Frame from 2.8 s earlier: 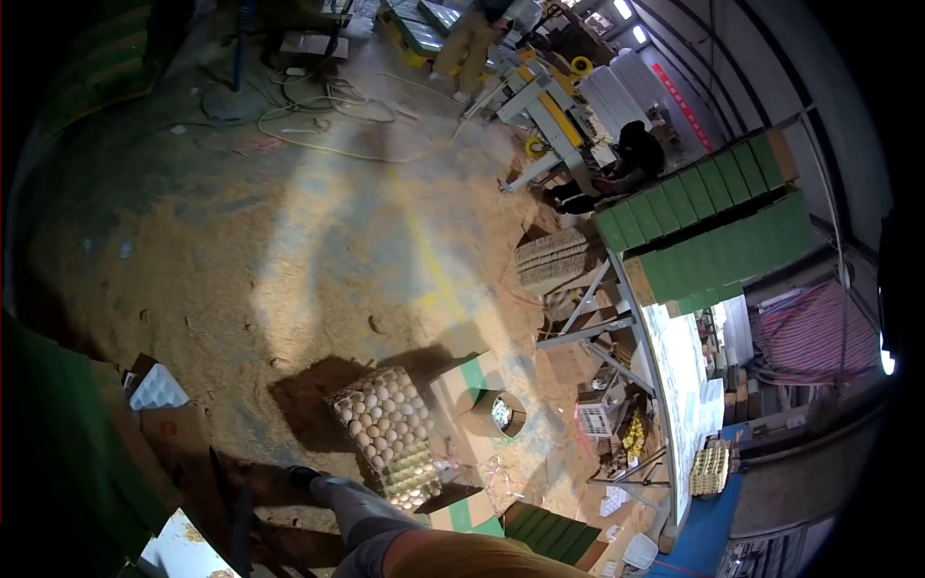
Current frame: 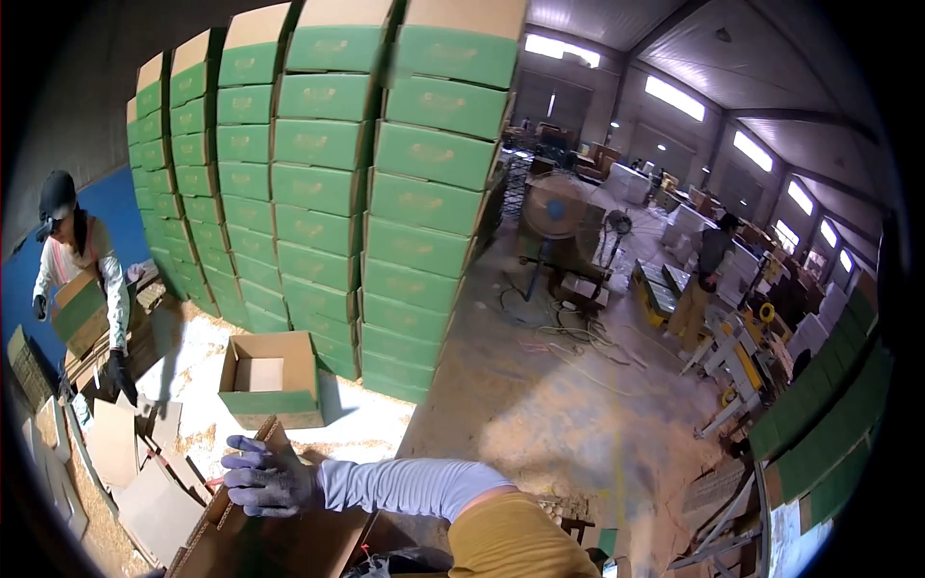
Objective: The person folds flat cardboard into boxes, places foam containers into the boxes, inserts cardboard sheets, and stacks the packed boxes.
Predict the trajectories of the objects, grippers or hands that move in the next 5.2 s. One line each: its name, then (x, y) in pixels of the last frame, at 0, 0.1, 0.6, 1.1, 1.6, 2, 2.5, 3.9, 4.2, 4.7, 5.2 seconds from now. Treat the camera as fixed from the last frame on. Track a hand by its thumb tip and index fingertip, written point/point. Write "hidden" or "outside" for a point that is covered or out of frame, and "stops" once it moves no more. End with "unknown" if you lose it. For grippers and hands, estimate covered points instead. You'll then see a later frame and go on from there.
green and brown cardboard box: (267, 523) (253, 533) (264, 552) (276, 536) (273, 521) (286, 509) (284, 500) (283, 548) (260, 553) stops
white foam tray of husks: hidden hidden hidden hidden hidden hidden hidden (186, 562) (200, 571) outside outside
brown cardboard sheet: hidden hidden (170, 518) (170, 518) (170, 518) (170, 518) (170, 518) (170, 518) (170, 518) (167, 523) (146, 439)
left hand: outside/(160, 573) (145, 563)/(150, 560) (244, 572)/(238, 541) (224, 566)/(172, 526) (211, 572)/(201, 569) unknown
right hand: (251, 505)/(234, 494) (235, 495)/(221, 480) (279, 572)/(255, 568) (259, 482)/(253, 459) (237, 437)/(247, 453) (240, 455)/(243, 466) (238, 452)/(242, 464) (210, 471)/(216, 476) (170, 489)/(174, 489) (168, 493)/(165, 485) (200, 420)/(196, 413)

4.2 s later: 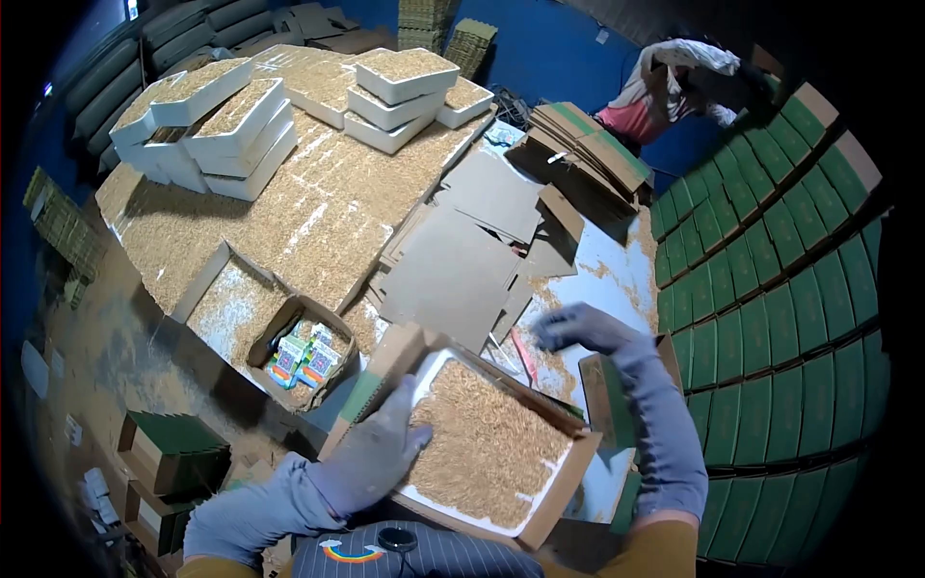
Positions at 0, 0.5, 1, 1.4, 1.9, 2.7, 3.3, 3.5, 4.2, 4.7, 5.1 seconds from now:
green and brown cardboard box: (484, 448) (476, 449) (476, 449) (476, 449) (482, 441) (516, 446) (643, 423) (630, 381) (642, 353) stops
white foam tray of husks: (484, 445) (425, 437) (425, 437) (425, 437) hidden hidden hidden hidden hidden hidden hidden
brown cardboard sheet: (448, 275) (451, 279) (623, 331) (513, 411) (485, 455) (532, 462) (661, 429) (639, 388) (647, 379) (654, 371) (654, 371)
green and brown cardboard box: (373, 387) (373, 387) (373, 387) (373, 387) (373, 387) (373, 387) (373, 387) (373, 387) (448, 425) (486, 442) (478, 434)
left hand: (428, 433)/(405, 380) (310, 363)/(299, 350) (292, 344)/(292, 326) (395, 421)/(407, 398) (415, 447)/(428, 434) (491, 427)/(502, 375) (599, 365)/(598, 331) (587, 365)/(590, 331) unknown
right hand: (540, 337)/(533, 330) (501, 295)/(507, 288) (669, 415)/(669, 402) (569, 504)/(571, 489) (555, 495)/(564, 480) (552, 489)/(550, 470) (673, 472)/(685, 476) (659, 421)/(649, 412) unknown

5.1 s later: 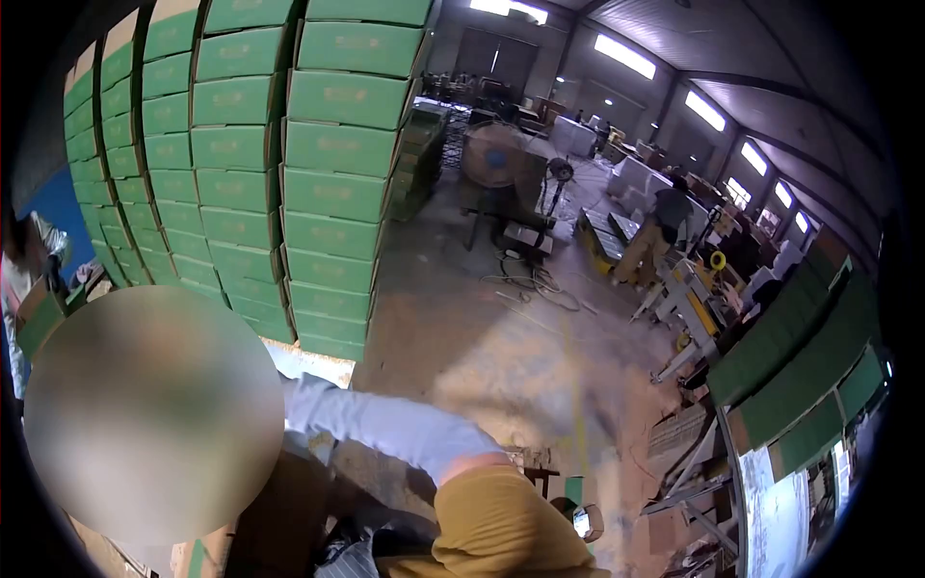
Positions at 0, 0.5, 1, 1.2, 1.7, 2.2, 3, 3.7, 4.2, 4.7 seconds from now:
green and brown cardboard box: (233, 524) (233, 527) (183, 483) (182, 479) (155, 537) (224, 537) (231, 538) (222, 525) (266, 558) (206, 555)
white foam tray of husks: hidden hidden hidden hidden hidden hidden hidden (88, 514) (175, 544) (213, 551)

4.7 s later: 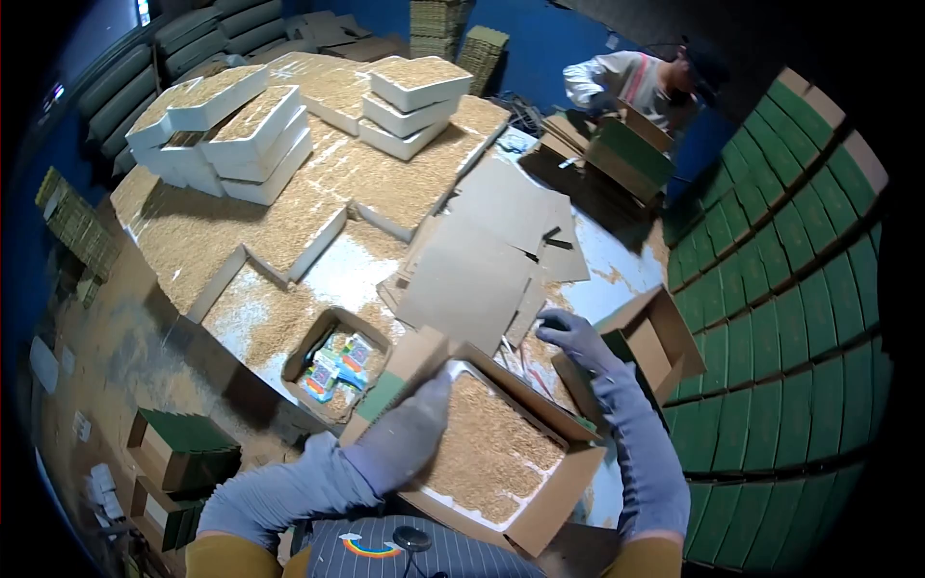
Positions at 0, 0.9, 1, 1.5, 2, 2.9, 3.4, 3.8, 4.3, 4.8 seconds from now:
green and brown cardboard box: (484, 451) (484, 447) (484, 447) (484, 447) (491, 451) (527, 460) (709, 412) (636, 346) (667, 342) (667, 342)
brown cardboard sheet: (465, 286) (571, 289) (614, 325) (694, 397) (490, 469) (551, 477) (709, 425) (652, 351) (678, 341) (678, 341)
green and brown cardboard box: (393, 383) (393, 383) (393, 383) (393, 383) (393, 383) (393, 383) (393, 383) (393, 383) (409, 395) (391, 382)
left hand: (438, 410)/(443, 374) (307, 336)/(298, 318) (305, 335)/(296, 322) (341, 344)/(351, 311) (451, 439)/(446, 438) (481, 434)/(481, 386) (626, 344)/(597, 320) (585, 333)/(577, 321) (372, 403)/(372, 358) (330, 443)/(353, 400)
right hand: (540, 334)/(539, 317) (623, 356)/(623, 346) (647, 400)/(645, 391) (654, 506)/(673, 490) (499, 517)/(500, 514) (558, 494)/(574, 473) (720, 467)/(720, 456) (640, 439)/(631, 430) (540, 429)/(514, 423) (556, 447)/(564, 427)

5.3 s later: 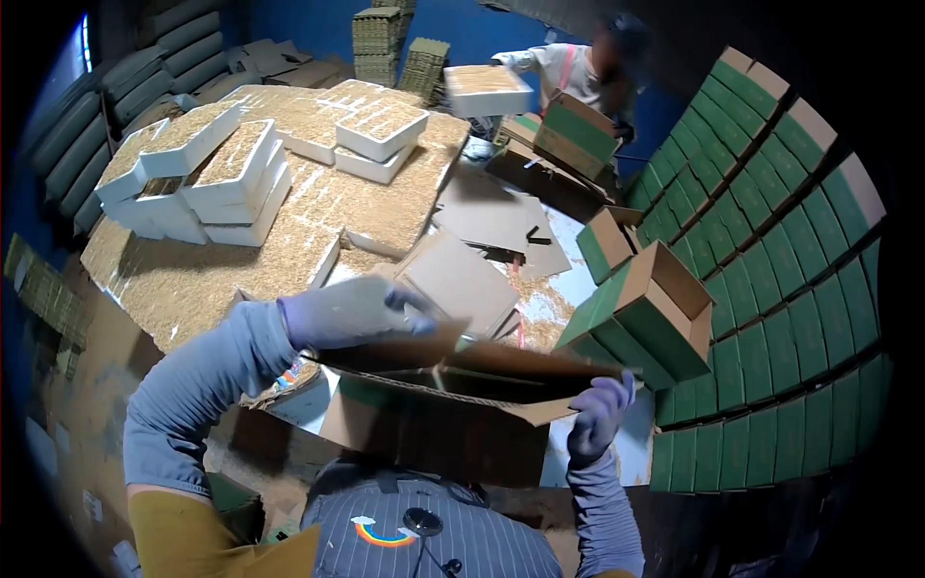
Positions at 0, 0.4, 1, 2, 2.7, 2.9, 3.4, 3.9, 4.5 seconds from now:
green and brown cardboard box: (448, 397) (472, 410) (468, 375) (488, 401) (475, 410) (472, 432) (458, 400) (434, 390) (434, 390)
white foam tray of husks: (282, 264) (282, 264) (282, 264) (289, 262) (503, 265) (512, 332) (447, 406) (431, 401) (431, 401)
brown cardboard sheet: (460, 285) (460, 285) (460, 285) (460, 285) (460, 285) (460, 285) (460, 285) (471, 284) (567, 291)
left hand: (425, 326)/(422, 294) (466, 380)/(507, 361) (418, 392)/(437, 360) (270, 263)/(236, 291) (406, 240)/(423, 253) (435, 304)/(439, 305) (413, 381)/(380, 333) (288, 340)/(280, 328) (273, 355)/(271, 348)
right hand: (578, 407)/(576, 402) (497, 437)/(486, 425) (574, 369)/(571, 341) (564, 373)/(564, 356) (569, 317)/(554, 317) (563, 309)/(544, 306) (524, 310)/(516, 314) (517, 284)/(519, 281) (626, 340)/(624, 338)

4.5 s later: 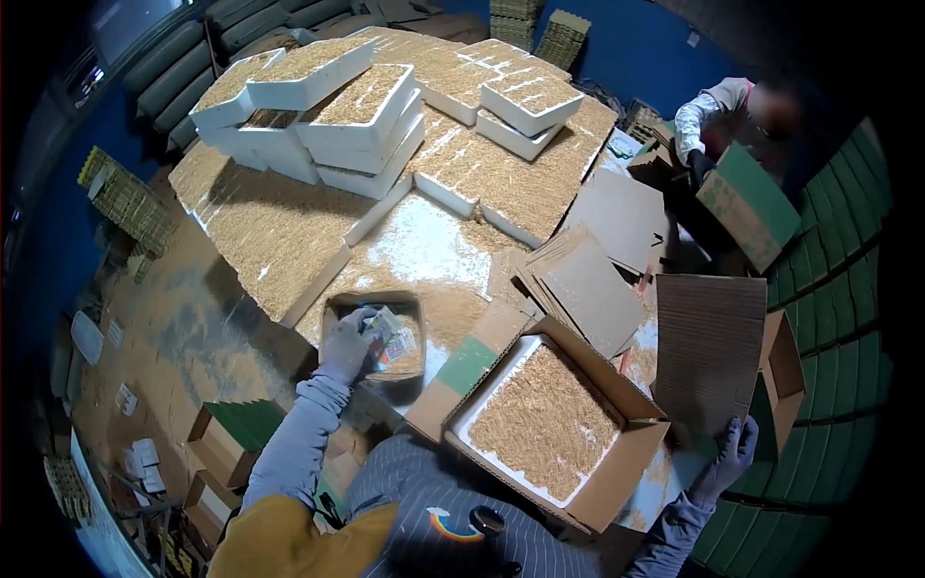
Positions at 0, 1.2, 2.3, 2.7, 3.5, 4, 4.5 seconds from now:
green and brown cardboard box: (556, 423) (552, 426) (798, 420) (762, 362) (798, 383) stops
brown cardboard sheet: (708, 354) (534, 426) (801, 440) (775, 370) hidden hidden hidden
green and brown cardboard box: (462, 368) (462, 368) (462, 368) (462, 368) (582, 424) (625, 413) (599, 416)
left hand: (378, 330)/(376, 321) (484, 395)/(483, 343) (750, 372)/(737, 358) (704, 351)/(705, 326) (539, 469)/(554, 430) (620, 389)/(634, 325) (610, 368)/(652, 324)
right hand: (737, 420)/(735, 415) (601, 464)/(600, 441) (799, 477)/(796, 465) (758, 449)/(757, 437) (717, 459)/(728, 436) (673, 491)/(670, 488) (640, 518)/(645, 489)

